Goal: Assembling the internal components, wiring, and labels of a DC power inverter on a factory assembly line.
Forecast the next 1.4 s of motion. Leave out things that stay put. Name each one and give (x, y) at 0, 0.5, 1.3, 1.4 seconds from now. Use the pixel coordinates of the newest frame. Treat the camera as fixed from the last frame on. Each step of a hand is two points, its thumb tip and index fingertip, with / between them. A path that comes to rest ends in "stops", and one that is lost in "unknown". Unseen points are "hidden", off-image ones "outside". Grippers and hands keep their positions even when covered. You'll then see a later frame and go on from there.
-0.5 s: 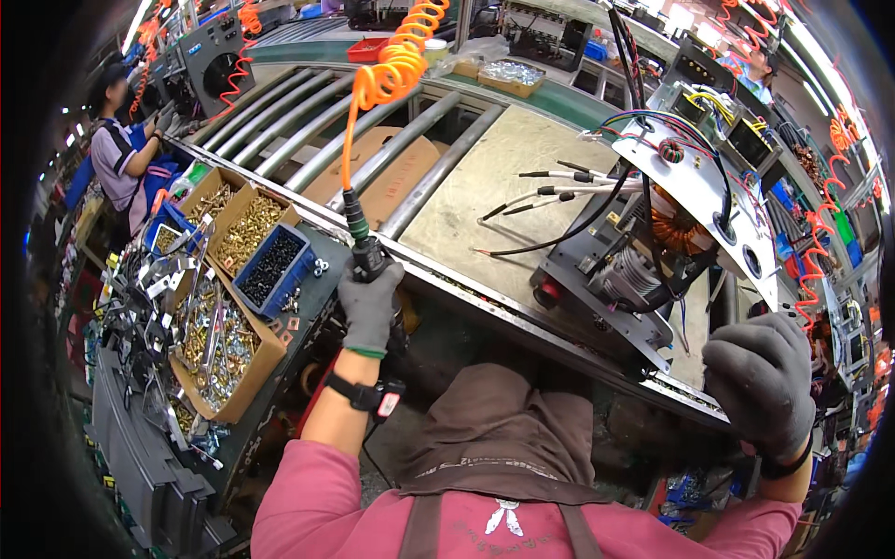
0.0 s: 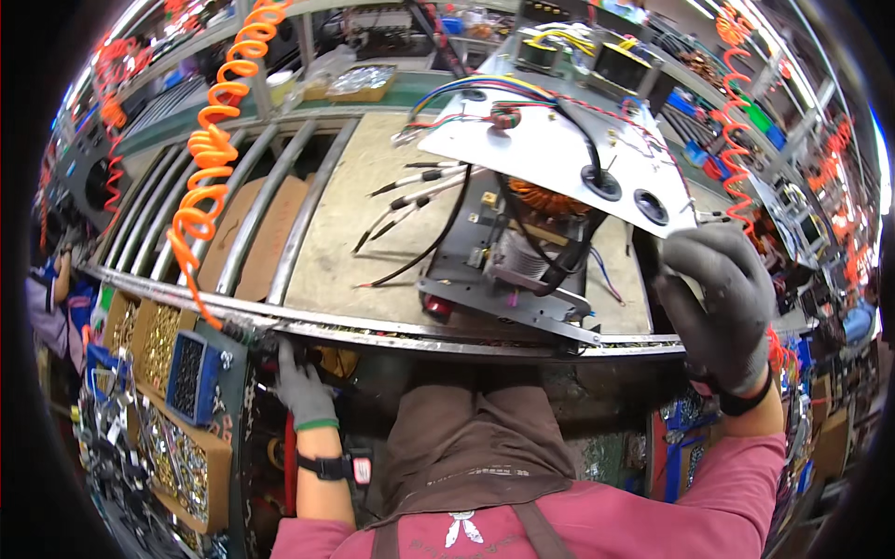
inverter chassis with metal top plate and wiring: (538, 189) (548, 182) (517, 191) (519, 194)
left hand: (289, 346)/(292, 353) (445, 303)/(449, 283) (450, 383)/(453, 362) (446, 382)/(452, 362)
right hand: (662, 276)/(668, 251) (610, 212)/(602, 189) (717, 335)/(727, 323) (741, 324)/(747, 312)

